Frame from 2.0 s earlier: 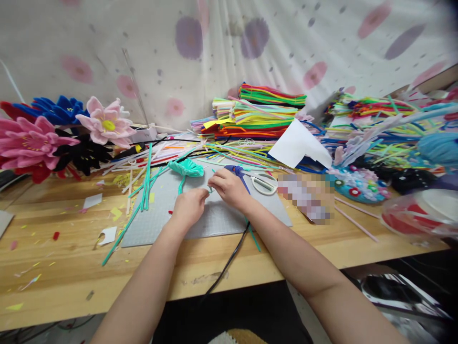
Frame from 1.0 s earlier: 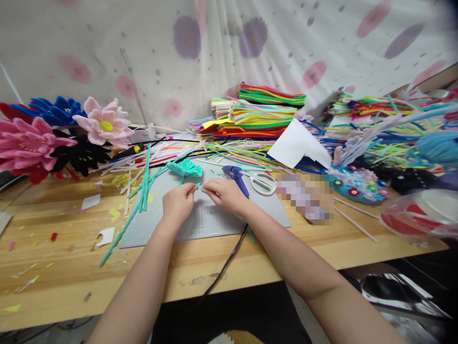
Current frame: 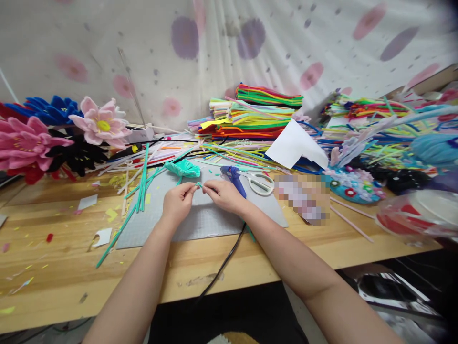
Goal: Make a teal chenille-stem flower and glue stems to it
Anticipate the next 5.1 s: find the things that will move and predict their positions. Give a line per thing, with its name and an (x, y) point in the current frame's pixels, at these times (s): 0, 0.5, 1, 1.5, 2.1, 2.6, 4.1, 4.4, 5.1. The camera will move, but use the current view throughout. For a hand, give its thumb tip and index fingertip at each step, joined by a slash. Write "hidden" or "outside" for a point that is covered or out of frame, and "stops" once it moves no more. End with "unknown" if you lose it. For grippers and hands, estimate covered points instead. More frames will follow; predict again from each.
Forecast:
small teal chenille-stem coil: (199, 185) (205, 190) (201, 189) (208, 195) (204, 190) (201, 188) (205, 189) (202, 185) (203, 184)
left hand: (196, 188)/(200, 188) (201, 194)/(205, 194) (196, 191)/(198, 191) (203, 198)/(206, 199) (199, 194)/(202, 192) (196, 191)/(199, 189) (200, 192)/(206, 190) (197, 189)/(200, 186) (197, 188)/(200, 185)

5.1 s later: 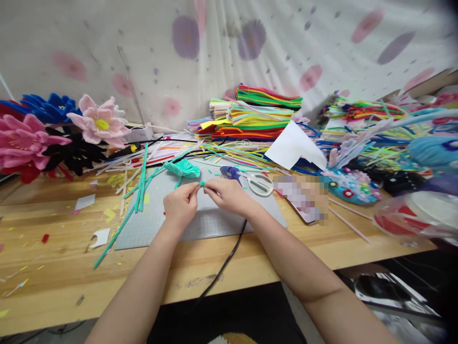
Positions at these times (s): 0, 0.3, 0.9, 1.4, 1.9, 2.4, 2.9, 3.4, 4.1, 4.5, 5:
small teal chenille-stem coil: (203, 184) (207, 188) (201, 188) (199, 183) (205, 187) (211, 191) (202, 189) (199, 185) (205, 188) (201, 185) (201, 184)
left hand: (197, 188)/(200, 185) (199, 193)/(205, 190) (194, 192)/(199, 189) (194, 188)/(197, 186) (200, 192)/(205, 189) (203, 195)/(208, 194) (197, 193)/(201, 191) (196, 189)/(199, 186) (200, 192)/(205, 188) (197, 190)/(200, 188) (197, 189)/(201, 180)

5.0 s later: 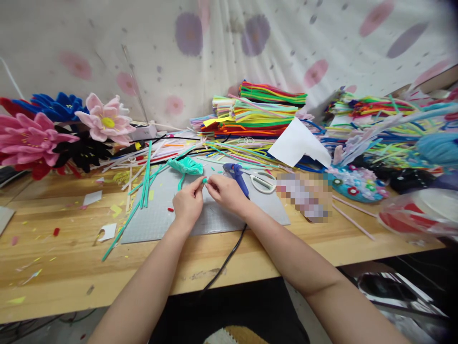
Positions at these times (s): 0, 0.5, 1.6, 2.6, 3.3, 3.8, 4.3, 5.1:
small teal chenille-stem coil: (205, 181) (207, 177) (201, 183) (198, 180) (196, 177) (194, 180) stops
left hand: (201, 186)/(205, 177) (208, 180)/(210, 176) (201, 180)/(200, 179) (198, 177)/(197, 178) (196, 174)/(192, 173) (194, 175)/(192, 176) (195, 175)/(195, 175) (198, 181)/(198, 181)
right hand: (207, 186)/(210, 190) (209, 180)/(210, 186) (201, 188)/(205, 186) (202, 191)/(197, 188) (197, 183)/(192, 181) (196, 186)/(190, 183) (199, 184)/(191, 184) (202, 185)/(203, 190)

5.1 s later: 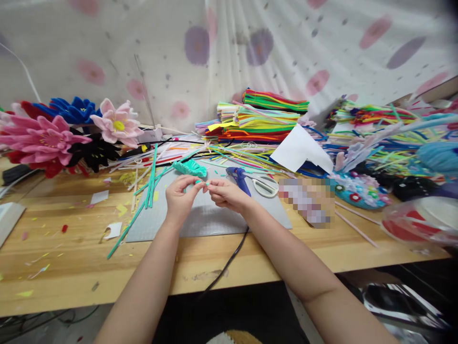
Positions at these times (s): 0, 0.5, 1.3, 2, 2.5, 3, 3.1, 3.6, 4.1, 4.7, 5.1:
left hand: (203, 183)/(202, 183) (199, 178)/(205, 180) (192, 182)/(196, 175) (189, 179)/(192, 173) (188, 179)/(191, 174) (188, 181)/(189, 174) (188, 181)/(190, 174) (188, 178)/(190, 171) (199, 174)/(199, 170) (191, 172)/(190, 173) (200, 178)/(198, 174)
right hand: (206, 186)/(207, 191) (208, 184)/(210, 186) (209, 184)/(203, 186) (205, 183)/(203, 185) (202, 185)/(201, 188) (205, 183)/(200, 186) (203, 183)/(200, 187) (204, 182)/(200, 185) (197, 181)/(197, 189) (194, 189)/(196, 195) (199, 194)/(203, 196)

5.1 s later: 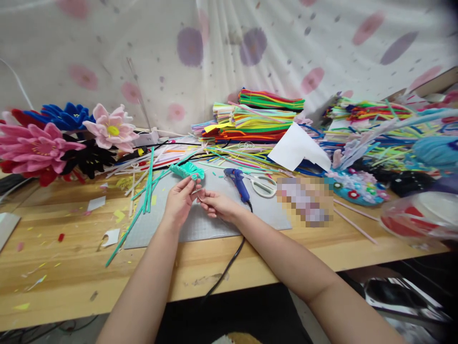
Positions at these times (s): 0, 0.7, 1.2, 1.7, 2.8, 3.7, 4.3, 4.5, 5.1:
small teal chenille-stem coil: (195, 183) (183, 186) (180, 182) (181, 179) (192, 179) (183, 178) (182, 181) (182, 182) (181, 185)
white-handled scissors: (260, 183) (260, 183) (260, 183) (260, 183) (264, 186) (199, 183) (194, 181) stops
left hand: (197, 181)/(195, 178) (181, 181)/(183, 176) (182, 179)/(186, 181) (181, 175)/(183, 180) (194, 183)/(193, 193) (185, 180)/(182, 178) (185, 181)/(182, 183) (185, 182)/(182, 185) (182, 182)/(185, 188)
right hand: (197, 197)/(201, 200) (195, 198)/(197, 202) (195, 203)/(192, 207) (194, 202)/(190, 204) (267, 192)/(269, 192) (196, 195)/(203, 178) (194, 200)/(197, 176) (194, 201)/(198, 182) (193, 205)/(199, 184)

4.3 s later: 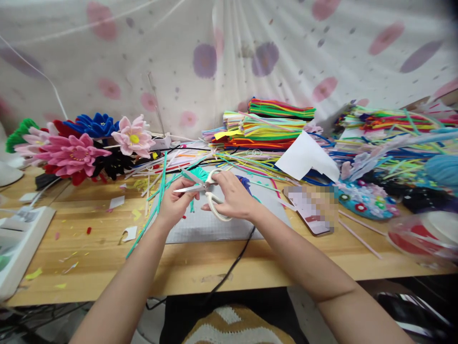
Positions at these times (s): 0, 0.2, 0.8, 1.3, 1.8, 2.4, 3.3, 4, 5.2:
small teal chenille-stem coil: (195, 188) (195, 189) (194, 192) (192, 192) (188, 189) (183, 185) (189, 182) (191, 185) (205, 181)
white-handled scissors: (205, 189) (206, 190) (204, 190) (202, 190) (199, 188) (209, 185) (253, 214) (265, 192) (262, 188)
left hand: (198, 189)/(194, 190) (197, 190)/(194, 192) (195, 190)/(197, 195) (195, 190)/(195, 195) (189, 188)/(188, 191) (180, 182)/(188, 185) (187, 181)/(189, 188) (189, 176)/(199, 186) (206, 172)/(208, 178)
right hand: (205, 206)/(208, 184) (205, 207)/(208, 189) (204, 210)/(209, 191) (205, 201)/(207, 190) (202, 199)/(203, 189) (204, 193)/(213, 191) (255, 223)/(257, 219) (262, 190)/(264, 188) (205, 177)/(206, 180)

